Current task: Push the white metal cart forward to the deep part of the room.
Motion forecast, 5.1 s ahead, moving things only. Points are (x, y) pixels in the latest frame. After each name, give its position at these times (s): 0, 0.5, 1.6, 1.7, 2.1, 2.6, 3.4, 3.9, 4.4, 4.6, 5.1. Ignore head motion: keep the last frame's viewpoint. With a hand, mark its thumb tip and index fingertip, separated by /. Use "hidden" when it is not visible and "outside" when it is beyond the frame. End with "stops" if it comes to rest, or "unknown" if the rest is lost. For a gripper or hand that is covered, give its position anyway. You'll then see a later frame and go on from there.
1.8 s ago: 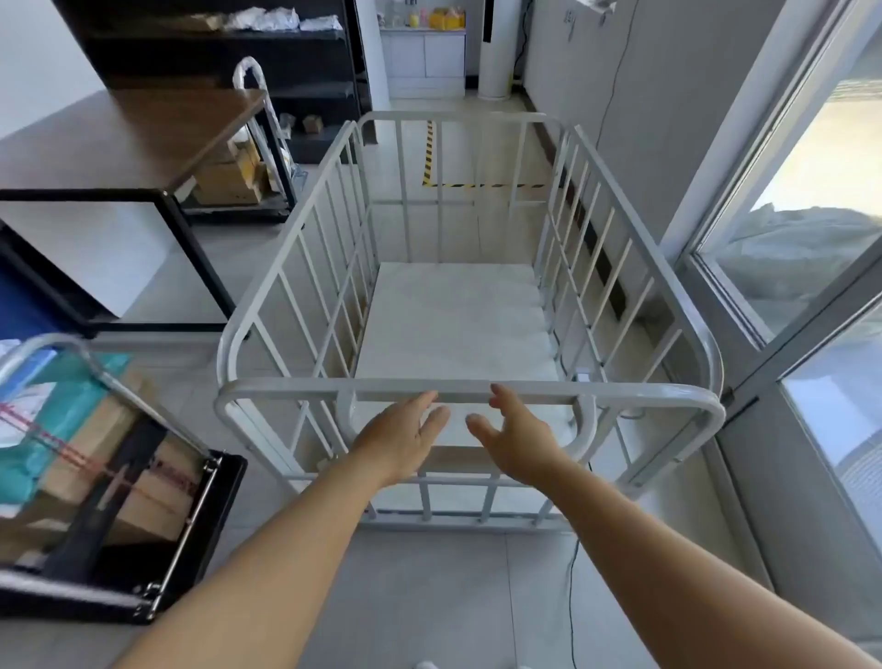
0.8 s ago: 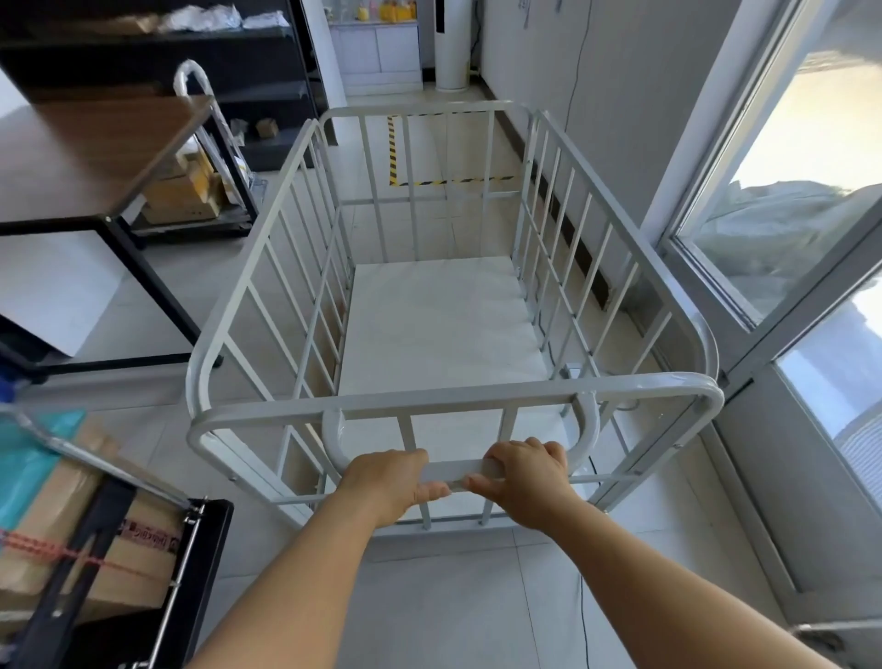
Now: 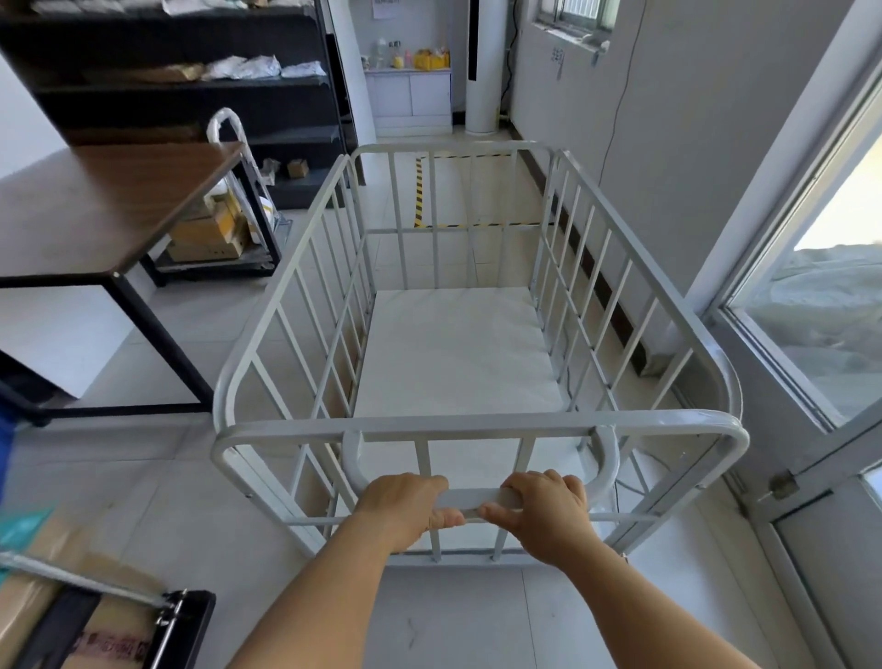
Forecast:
white metal cage cart: (462, 361) (443, 301) (372, 211) (371, 202) (361, 176) (357, 153) (385, 126) (397, 111) (428, 101) (438, 98) (461, 91)
left hand: (462, 512)/(434, 498) (439, 406)/(415, 406) (365, 274)/(349, 274) (361, 263)/(347, 265) (350, 229)/(337, 230) (349, 200)/(339, 201) (370, 164)/(363, 167) (391, 145)/(383, 147) (420, 132)/(413, 136) (435, 127)/(427, 131) (465, 119)/(456, 124)
right hand: (478, 493)/(499, 489) (452, 390)/(472, 394) (376, 266)/(394, 273) (371, 255)/(388, 263) (358, 222)/(375, 231) (354, 192)/(369, 203) (375, 156)/(387, 166) (396, 140)/(405, 147) (424, 127)/(433, 134) (439, 124)/(447, 130) (468, 117)/(475, 122)

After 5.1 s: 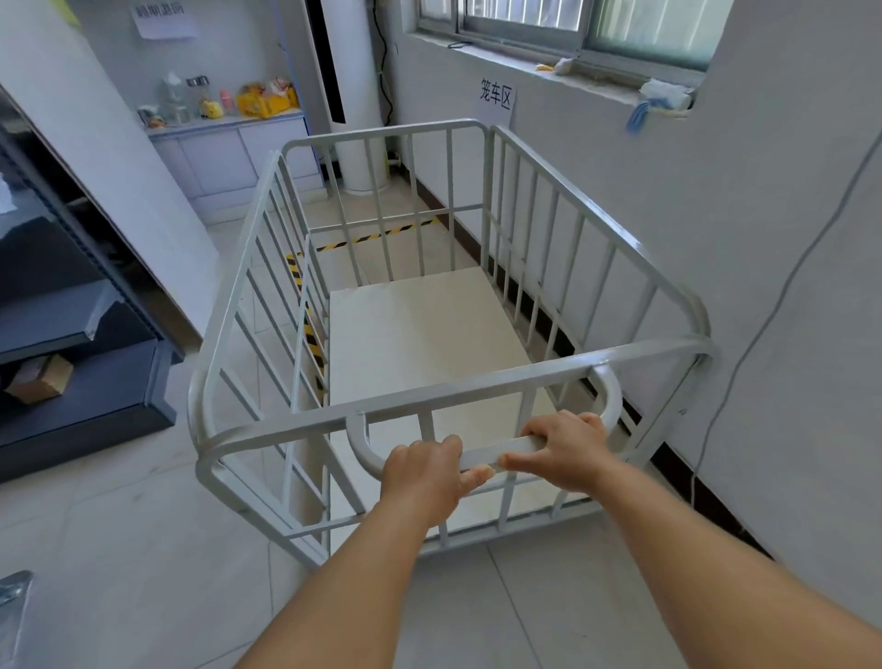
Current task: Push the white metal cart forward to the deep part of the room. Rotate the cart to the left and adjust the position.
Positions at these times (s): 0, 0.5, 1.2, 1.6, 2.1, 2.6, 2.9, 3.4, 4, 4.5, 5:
white metal cage cart: (434, 345) (435, 322) (430, 291) (418, 273) (410, 254) (405, 247) (399, 248) (384, 251) (384, 251) (384, 251) (385, 263)
left hand: (487, 459)/(449, 457) (507, 383)/(471, 387) (490, 305)/(459, 312) (457, 269)/(431, 276) (439, 236)/(415, 244) (428, 220)/(407, 228) (415, 211)/(401, 213) (305, 217)/(293, 199) (253, 216)/(245, 194) (238, 225)/(253, 202) (241, 227)/(269, 207)
right hand: (495, 448)/(519, 447) (512, 369)/(530, 369) (494, 293)/(507, 297) (460, 259)/(475, 263) (442, 227)/(456, 233) (432, 211)/(447, 219) (414, 206)/(425, 218) (313, 211)/(329, 201) (256, 213)/(274, 202) (242, 214)/(265, 219) (264, 230)/(278, 238)

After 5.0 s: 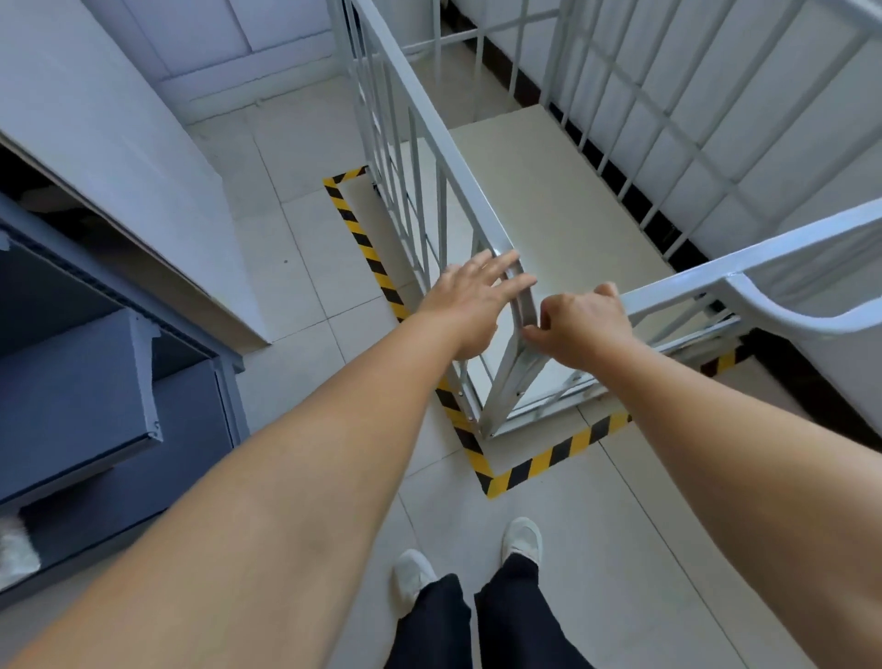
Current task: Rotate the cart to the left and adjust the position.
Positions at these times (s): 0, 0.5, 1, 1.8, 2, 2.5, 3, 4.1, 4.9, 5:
left hand: (477, 312)/(532, 264) (583, 306)/(602, 279) (560, 275)/(579, 238) (552, 240)/(554, 221) (554, 242)/(551, 224) (571, 243)/(568, 225) (571, 239)/(567, 220) (582, 266)/(578, 246) (628, 354)/(662, 288) (655, 369)/(692, 298)
right hand: (522, 316)/(547, 327) (582, 335)/(616, 341) (556, 301)/(589, 296) (572, 276)/(582, 286) (572, 274)/(578, 286) (586, 273)/(592, 289) (586, 272)/(593, 291) (601, 296)/(607, 307) (616, 345)/(661, 296) (639, 359)/(691, 303)

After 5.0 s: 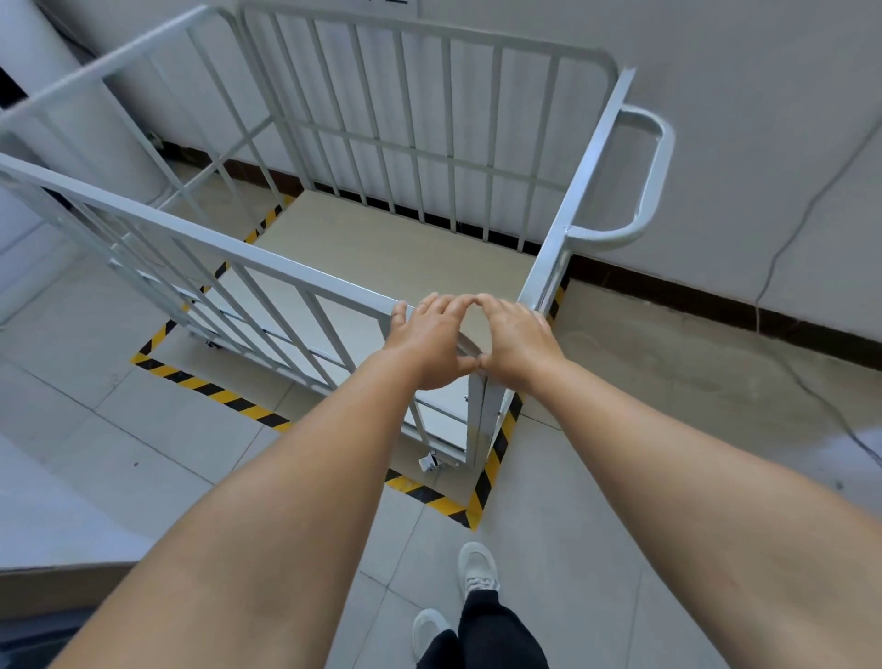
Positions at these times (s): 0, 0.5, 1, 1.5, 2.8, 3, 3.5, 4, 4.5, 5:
white metal cage cart: (372, 297) (372, 297) (372, 297) (372, 297) (560, 117) (560, 117) (533, 133) (535, 117) (543, 102) (535, 104)
left hand: (482, 353)/(471, 289) (604, 268)/(571, 224) (688, 179)/(650, 150) (671, 106)/(640, 86) (608, 115)/(599, 102) (602, 127)/(593, 111) (570, 155)/(560, 140) (603, 123)/(573, 134) (595, 98)/(598, 126) (581, 105)/(593, 128)
right hand: (469, 353)/(474, 292) (604, 267)/(610, 217) (698, 180)/(699, 151) (682, 102)/(682, 81) (624, 98)/(614, 94) (621, 105)/(615, 100) (597, 128)/(578, 128) (585, 107)/(576, 123) (566, 98)/(534, 79) (552, 100)/(528, 69)

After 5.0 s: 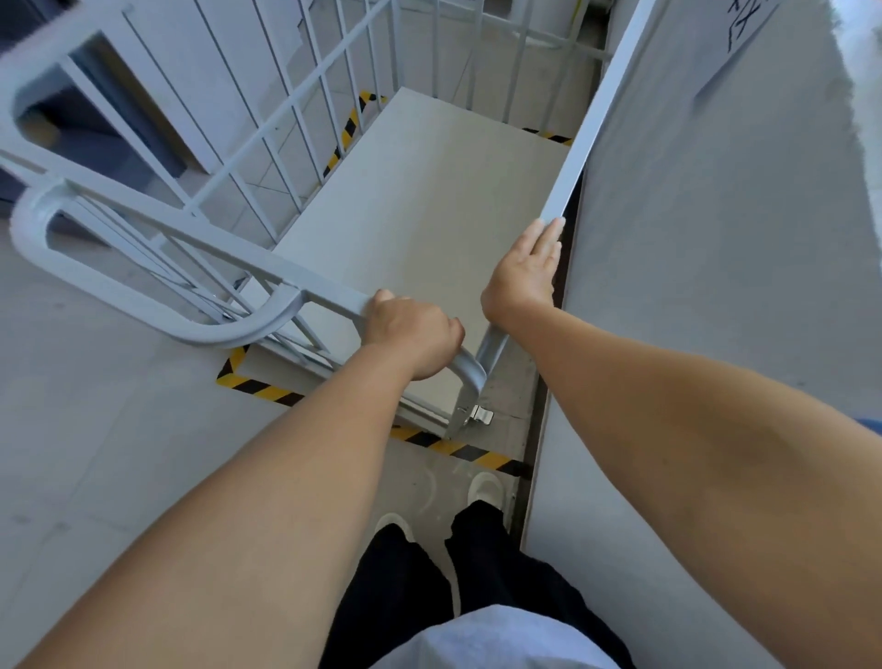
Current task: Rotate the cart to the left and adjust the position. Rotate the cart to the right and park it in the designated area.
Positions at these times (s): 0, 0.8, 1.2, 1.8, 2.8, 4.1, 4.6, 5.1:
white metal cage cart: (413, 228) (402, 231) (410, 220) (443, 206) (396, 213) (258, 206) (220, 199) (227, 194)
left hand: (447, 305)/(433, 341) (435, 318)/(444, 333) (455, 311)/(428, 337) (450, 312)/(422, 337) (450, 296)/(433, 325) (175, 296)/(187, 291) (160, 325)/(132, 300) (186, 343)/(166, 313)
right hand: (502, 279)/(543, 224) (513, 291)/(554, 216) (515, 290)/(557, 216) (507, 287)/(549, 216) (513, 287)/(551, 219) (158, 290)/(210, 256) (173, 308)/(176, 275) (176, 300)/(198, 337)

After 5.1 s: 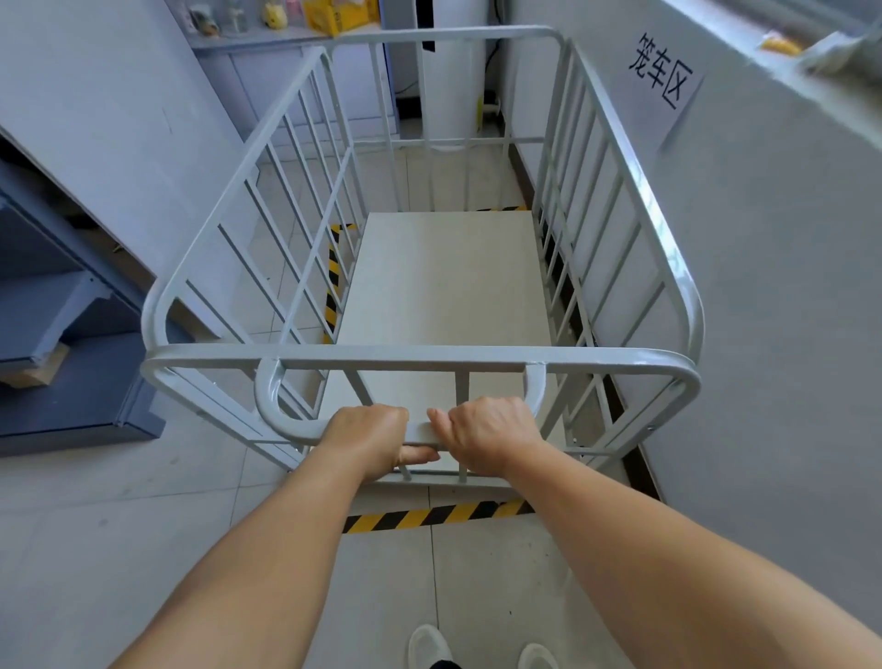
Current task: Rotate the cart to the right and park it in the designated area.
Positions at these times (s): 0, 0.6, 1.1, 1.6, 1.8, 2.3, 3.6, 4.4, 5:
white metal cage cart: (445, 306) (472, 309) (473, 316) (487, 328) (490, 326) (514, 321) (462, 306) stops
left hand: (435, 449)/(395, 433) (473, 453)/(429, 437) (468, 451)/(427, 438) (476, 453)/(432, 442) (492, 452)/(448, 441) (546, 454)/(497, 444) (453, 392)/(430, 377) (131, 270)/(139, 247) (145, 144)/(160, 140)
right hand: (433, 409)/(469, 431) (473, 414)/(501, 433) (478, 430)/(471, 408) (490, 410)/(481, 396) (502, 402)/(513, 422) (555, 403)/(571, 425) (480, 357)/(489, 343) (182, 238)/(221, 249) (198, 135)/(232, 144)

